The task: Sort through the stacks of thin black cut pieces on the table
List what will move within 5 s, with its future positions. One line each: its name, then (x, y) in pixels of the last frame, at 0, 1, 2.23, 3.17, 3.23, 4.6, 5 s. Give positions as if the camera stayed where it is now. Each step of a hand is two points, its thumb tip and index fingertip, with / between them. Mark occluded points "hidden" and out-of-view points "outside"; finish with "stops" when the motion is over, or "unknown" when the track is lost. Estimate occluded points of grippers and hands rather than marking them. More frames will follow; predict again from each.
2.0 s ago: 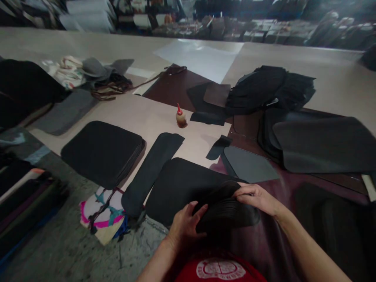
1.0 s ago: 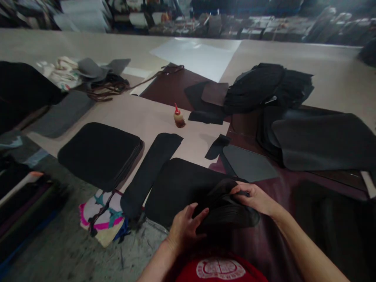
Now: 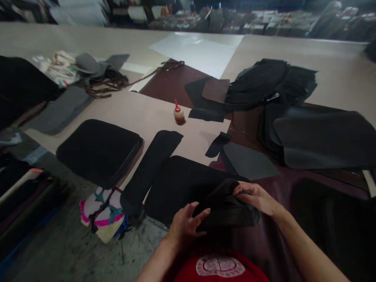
stack of thin black cut pieces: (209, 198) (208, 199) hidden (217, 204) (211, 201) hidden hidden
right hand: (236, 197)/(236, 199) (226, 186)/(227, 191) unknown

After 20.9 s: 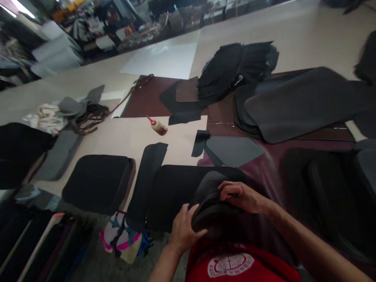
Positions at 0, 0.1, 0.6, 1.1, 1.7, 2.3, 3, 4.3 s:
right hand: (224, 198)/(222, 203) (225, 200)/(222, 206) (222, 203)/(221, 207) (224, 204)/(219, 206) (224, 200)/(219, 202) (224, 205)/(220, 206) stops

